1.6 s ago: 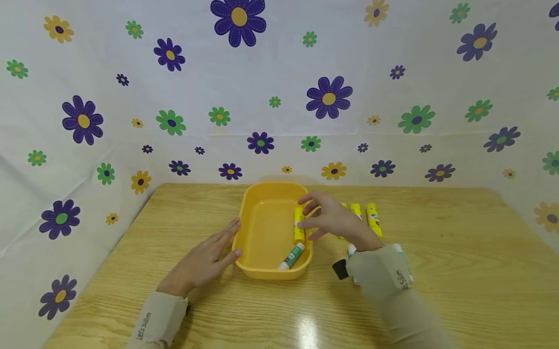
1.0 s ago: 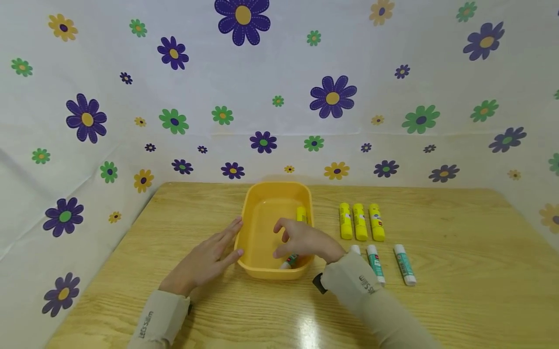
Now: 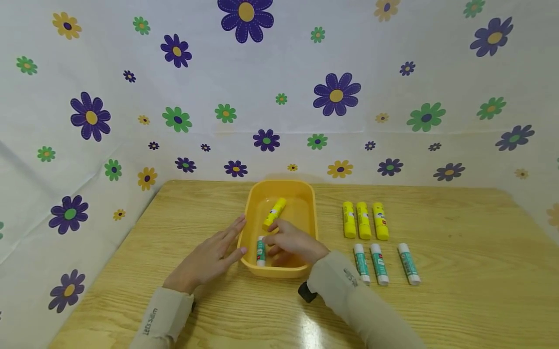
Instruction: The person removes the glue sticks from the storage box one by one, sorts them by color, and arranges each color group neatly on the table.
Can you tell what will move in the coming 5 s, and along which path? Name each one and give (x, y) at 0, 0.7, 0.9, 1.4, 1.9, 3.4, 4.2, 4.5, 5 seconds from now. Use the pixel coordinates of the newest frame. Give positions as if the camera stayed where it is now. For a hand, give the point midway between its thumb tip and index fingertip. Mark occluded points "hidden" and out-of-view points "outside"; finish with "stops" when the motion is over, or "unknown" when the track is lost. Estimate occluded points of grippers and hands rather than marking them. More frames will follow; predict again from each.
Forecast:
green and white glue stick: (261, 251) (254, 249) (258, 247) (284, 226) (319, 215) (398, 230) (416, 238) (422, 247) (422, 259)
right hand: (267, 234) (254, 240) (257, 237) (283, 216) (316, 206) (390, 217) (408, 226) (414, 235) (416, 245)

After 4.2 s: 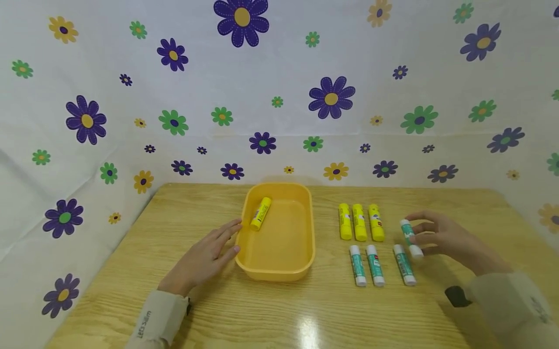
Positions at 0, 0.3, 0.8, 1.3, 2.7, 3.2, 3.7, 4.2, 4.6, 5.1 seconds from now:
green and white glue stick: (411, 238) (417, 248) (417, 259) (413, 263) (406, 262) stops
right hand: (403, 227) (409, 236) (411, 246) (410, 248) (379, 197) (349, 184) (326, 179) (307, 173) (294, 174) (283, 178)

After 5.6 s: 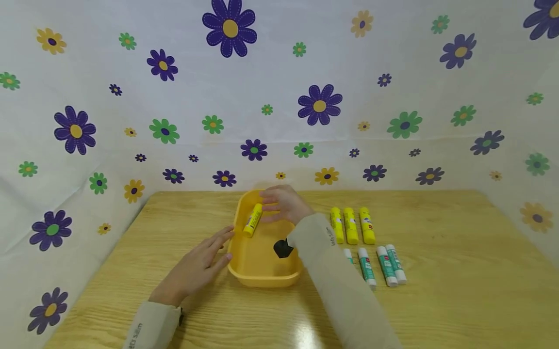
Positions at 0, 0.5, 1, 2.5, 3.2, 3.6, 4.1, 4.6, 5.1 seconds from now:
yellow glue stick: (252, 220) (252, 220) (251, 222) (246, 218) (275, 193) (289, 189) (300, 189) (319, 188) (333, 192)
right hand: (263, 191) (260, 198) (258, 202) (248, 208) (275, 184) (289, 179) (300, 179) (318, 178) (330, 181)

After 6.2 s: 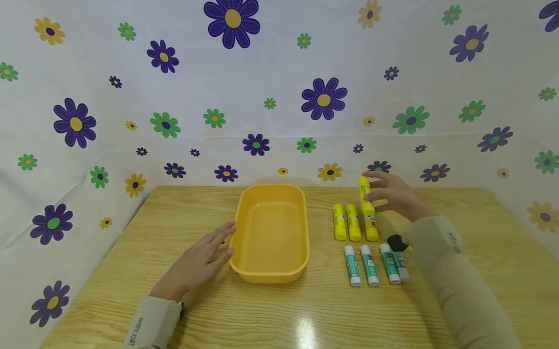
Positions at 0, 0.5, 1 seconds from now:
yellow glue stick: (366, 196) (379, 204) hidden
right hand: (363, 184) (375, 193) unknown

